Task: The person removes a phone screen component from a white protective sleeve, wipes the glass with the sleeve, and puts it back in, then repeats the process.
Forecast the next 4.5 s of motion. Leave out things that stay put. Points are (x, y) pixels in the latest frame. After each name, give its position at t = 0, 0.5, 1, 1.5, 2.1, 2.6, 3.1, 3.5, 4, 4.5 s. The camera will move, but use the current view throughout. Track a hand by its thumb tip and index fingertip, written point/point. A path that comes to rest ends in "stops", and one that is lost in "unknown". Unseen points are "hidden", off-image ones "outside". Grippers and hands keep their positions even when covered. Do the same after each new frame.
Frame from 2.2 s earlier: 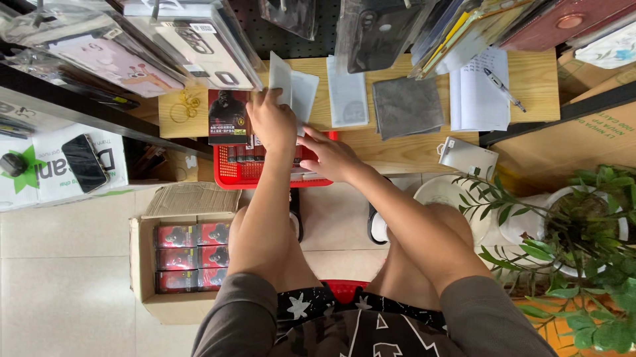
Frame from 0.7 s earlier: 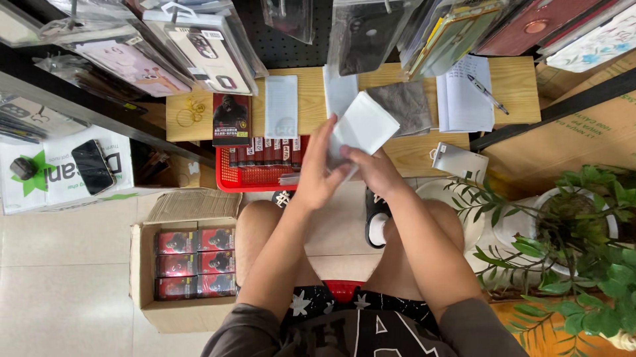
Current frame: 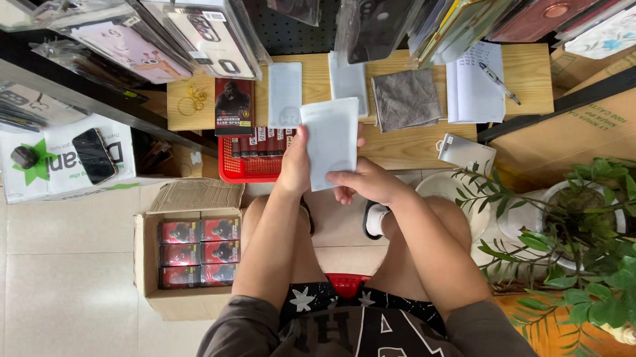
white protective sleeve: (331, 143) (331, 141) (326, 138) (365, 183) (375, 191) (371, 188) (365, 189) (359, 177) (358, 177) (351, 159)
black glass screen protector: hidden (329, 97) (322, 86) (378, 133) (399, 128) (389, 126) (431, 109) (366, 149) (361, 153) (353, 153)
left hand: (317, 121)/(355, 129) (305, 121)/(356, 137) (317, 104)/(349, 121) (363, 162)/(380, 152) (373, 182)/(388, 174) (370, 181)/(385, 171) (356, 185)/(370, 179) (342, 154)/(360, 154) (348, 141)/(380, 147) (336, 136)/(371, 139)
right hand: (325, 175)/(335, 193) (325, 163)/(330, 174) (356, 145)/(350, 145) (407, 145)/(367, 110) (438, 116)/(402, 93) (424, 113)/(387, 96) (488, 81)/(457, 65) (400, 106)/(367, 99) (389, 111)/(357, 107) (388, 118)/(365, 101)

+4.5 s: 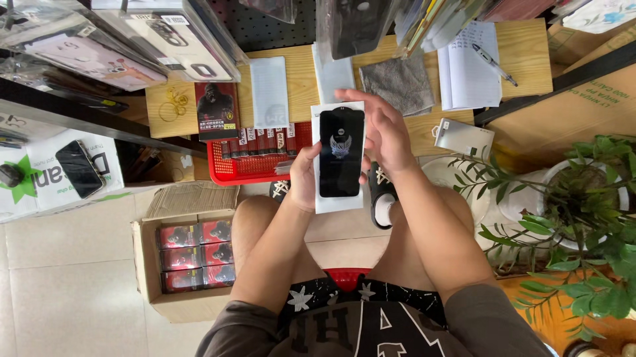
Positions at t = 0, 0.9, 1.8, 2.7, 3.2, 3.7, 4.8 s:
white protective sleeve: (339, 159) (319, 145) (324, 149) (303, 137) (328, 155) (329, 150) (297, 130)
black glass screen protector: (341, 153) (324, 142) (329, 149) (308, 137) (332, 156) (332, 151) (299, 131)
left hand: (321, 136)/(359, 136) (296, 124)/(331, 122) (307, 131)/(340, 132) (278, 123)/(313, 117) (319, 133)/(351, 153) (315, 132)/(340, 119) (276, 112)/(312, 109)
right hand: (376, 112)/(351, 95) (326, 177)/(312, 137) (336, 177)/(316, 140) (310, 206)/(288, 172) (341, 162)/(323, 119) (336, 155)/(331, 110) (328, 187)/(313, 140)

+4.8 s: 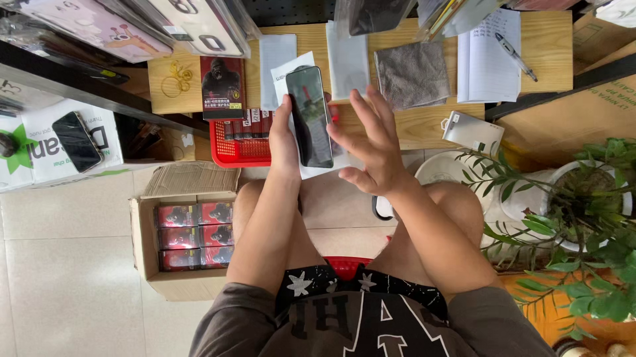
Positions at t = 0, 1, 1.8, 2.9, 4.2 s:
white protective sleeve: (308, 116) (296, 112) (304, 114) (295, 114) (340, 135)
black glass screen protector: (310, 117) (294, 107) (308, 109) (298, 108) (354, 140)
left hand: (287, 96)/(325, 95) (265, 94)/(306, 76) (277, 99)/(318, 84) (262, 88)/(314, 78) (363, 155)/(346, 81)
right hand: (339, 178)/(326, 128) (338, 201)/(321, 161) (331, 199)/(313, 162) (342, 186)/(326, 151) (374, 161)/(346, 126)

